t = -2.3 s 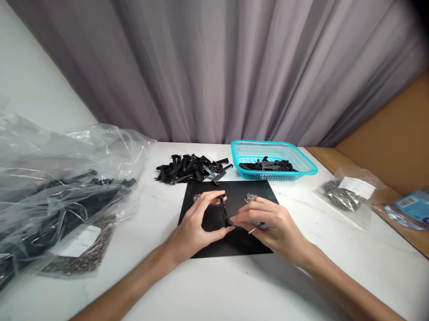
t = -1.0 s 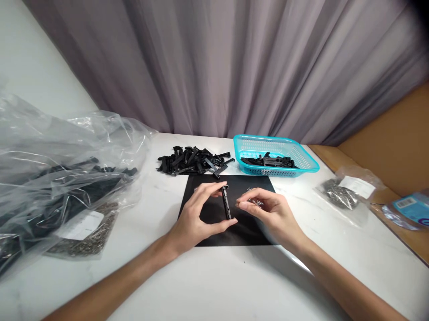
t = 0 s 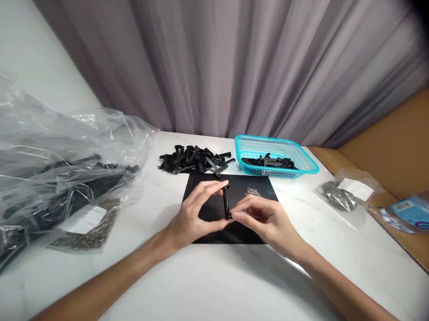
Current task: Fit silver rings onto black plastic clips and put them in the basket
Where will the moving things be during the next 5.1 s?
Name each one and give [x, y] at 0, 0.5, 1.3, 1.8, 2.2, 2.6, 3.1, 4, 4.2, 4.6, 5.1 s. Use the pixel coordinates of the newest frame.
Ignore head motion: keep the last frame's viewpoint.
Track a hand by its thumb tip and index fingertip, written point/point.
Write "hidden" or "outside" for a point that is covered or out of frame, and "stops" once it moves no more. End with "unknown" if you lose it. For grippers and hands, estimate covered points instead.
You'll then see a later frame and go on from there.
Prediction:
black plastic clip: [226, 202] [226, 204] [225, 206] [221, 201] [223, 203] [225, 204] [225, 204] [226, 207] [225, 206] [231, 212] [235, 219]
thin metal tool with a white tip: hidden hidden hidden [261, 210] [261, 212] [256, 215] [253, 219] [251, 217] [253, 218] [258, 206] [258, 206]
left hand: [228, 216]/[230, 184] [224, 216]/[231, 186] [226, 219]/[227, 189] [228, 215]/[223, 183] [225, 217]/[226, 185] [225, 216]/[228, 188] [224, 215]/[229, 188] [224, 218]/[231, 192] [226, 220]/[228, 189] [233, 230]/[233, 192] [239, 239]/[235, 200]
right hand: [235, 213]/[233, 218] [234, 221]/[231, 227] [236, 221]/[233, 226] [243, 208]/[241, 212] [241, 207]/[239, 212] [237, 211]/[236, 217] [234, 221]/[231, 225] [234, 222]/[233, 225] [235, 219]/[233, 224] [245, 201]/[241, 205] [248, 202]/[243, 203]

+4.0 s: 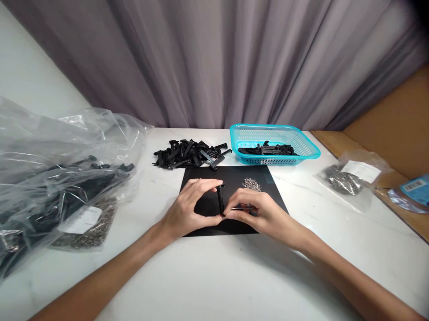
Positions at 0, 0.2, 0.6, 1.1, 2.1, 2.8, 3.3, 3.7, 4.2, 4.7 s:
black plastic clip: [220, 200] [219, 199] [225, 204] [229, 211] [228, 209] [227, 207] [227, 207] [226, 203] [225, 200] [228, 204]
thin metal tool with a white tip: [245, 209] [246, 210] [251, 197] [251, 197] [244, 200] [242, 203] [241, 208] [250, 197] [252, 188] [250, 181]
left hand: [219, 211]/[223, 185] [221, 213]/[220, 182] [229, 222]/[225, 185] [234, 231]/[228, 193] [233, 227]/[228, 190] [233, 224]/[227, 190] [233, 226]/[228, 190] [231, 223]/[226, 188] [233, 220]/[228, 189] [235, 221]/[231, 194]
right hand: [227, 215]/[227, 218] [228, 212]/[226, 217] [237, 193]/[235, 197] [241, 193]/[235, 195] [236, 196]/[230, 195] [236, 196]/[229, 196] [235, 199]/[228, 198] [237, 193]/[225, 190] [245, 181]/[235, 185] [245, 176]/[242, 188]

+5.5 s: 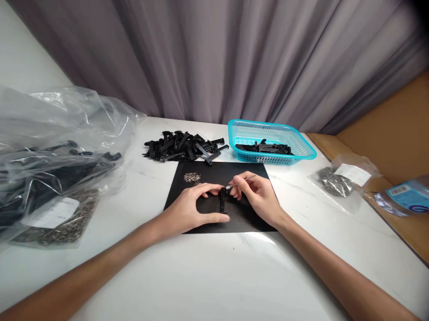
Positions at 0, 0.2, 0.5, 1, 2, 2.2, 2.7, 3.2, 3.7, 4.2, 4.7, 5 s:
black plastic clip: [223, 201] [221, 196] [217, 193] [218, 194] [210, 203] [211, 202] [214, 203] [216, 197] [219, 203] [221, 204] stops
thin metal tool with a white tip: [240, 182] [243, 180] [236, 186] [233, 189] [226, 204] [227, 194] [227, 198] [239, 183] [238, 183] [234, 187] [234, 187] [232, 191]
left hand: [228, 219]/[225, 191] [226, 211]/[224, 181] [223, 206]/[224, 198] [221, 199]/[222, 204] [216, 193]/[222, 202] [218, 195]/[223, 201] [218, 196]/[223, 205] [222, 211]/[231, 198] [229, 228]/[222, 192] [235, 225]/[224, 195] stops
right hand: [235, 178]/[230, 188] [239, 175]/[234, 187] [231, 188]/[228, 191] [228, 188]/[227, 196] [223, 203]/[215, 202] [221, 202]/[221, 203] [222, 201]/[219, 202] [230, 186]/[230, 187] [228, 189]/[228, 189] [227, 190]/[226, 193] [228, 191]/[227, 194] [228, 194]/[227, 196]

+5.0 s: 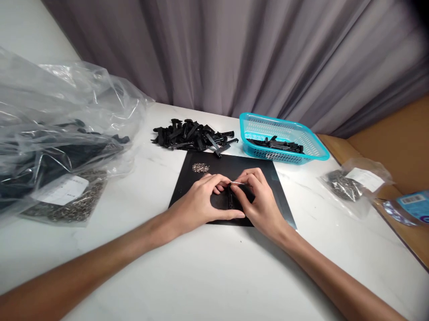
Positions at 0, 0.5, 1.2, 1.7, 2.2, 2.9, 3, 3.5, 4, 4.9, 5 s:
black plastic clip: [230, 197] [230, 196] [227, 195] [225, 195] [225, 197] [226, 197] [226, 198] [227, 199] [220, 182] [184, 150] [186, 151]
thin metal tool with a white tip: [241, 184] [244, 186] [234, 199] [249, 200] [261, 180] [247, 183] [247, 182] [245, 182] [260, 171] hidden hidden
left hand: [243, 217]/[233, 189] [243, 216]/[231, 187] [239, 217]/[231, 188] [236, 216]/[231, 185] [234, 220]/[228, 187] [235, 220]/[229, 187] [235, 220]/[230, 188] [235, 222]/[231, 190] [229, 199]/[225, 170] [196, 158]/[181, 136] [198, 160]/[183, 137]
right hand: [236, 186]/[236, 188] [237, 185]/[235, 187] [237, 193]/[230, 197] [241, 189]/[230, 187] [248, 173]/[245, 189] [236, 187]/[236, 188] [236, 188]/[236, 189] [234, 189]/[235, 190] [253, 168]/[245, 179] [209, 182]/[204, 180] [216, 177]/[210, 180]

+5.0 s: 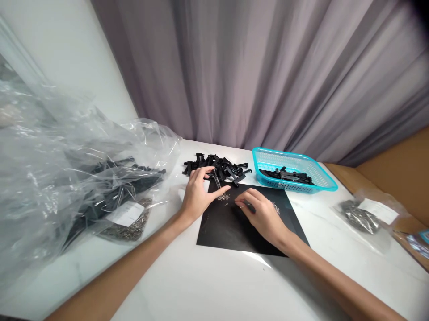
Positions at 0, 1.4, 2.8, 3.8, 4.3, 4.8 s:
black plastic clip: [217, 179] [243, 203] [248, 210] [248, 214] [248, 219] [250, 214]
thin metal tool with a white tip: hidden [277, 215] [273, 223] [272, 227] [269, 229] [277, 217]
left hand: [226, 187]/[215, 169] [253, 222]/[250, 190] [254, 227]/[254, 196] [247, 226]/[256, 202] [247, 228]/[259, 207] [256, 231]/[256, 202]
right hand: [241, 202]/[236, 204] [261, 212]/[258, 216] [254, 220]/[253, 225] [255, 228]/[252, 231] [251, 231]/[252, 234] [261, 217]/[262, 228]

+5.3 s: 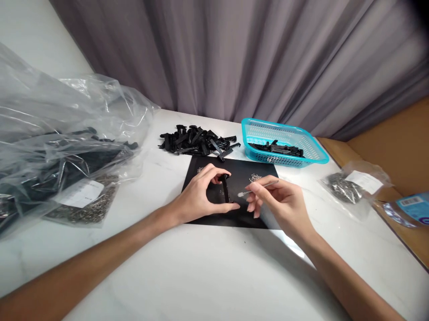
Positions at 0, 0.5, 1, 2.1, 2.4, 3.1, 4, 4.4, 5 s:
thin metal tool with a white tip: [255, 189] [249, 195] [248, 197] [247, 191] [246, 188] [261, 183] [270, 176] [236, 201] hidden
left hand: [237, 207]/[232, 177] [233, 204]/[230, 178] [229, 204]/[229, 180] [236, 212]/[235, 176] [236, 214]/[236, 177] [236, 217]/[235, 181] [237, 215]/[237, 182] [228, 205]/[234, 180] [211, 173]/[213, 177]
right hand: [253, 185]/[249, 192] [246, 192]/[240, 197] [244, 195]/[237, 199] [243, 191]/[235, 189] [242, 190]/[239, 183] [262, 175]/[249, 187] [275, 169]/[260, 180] [226, 202]/[227, 198] [258, 146]/[253, 146]

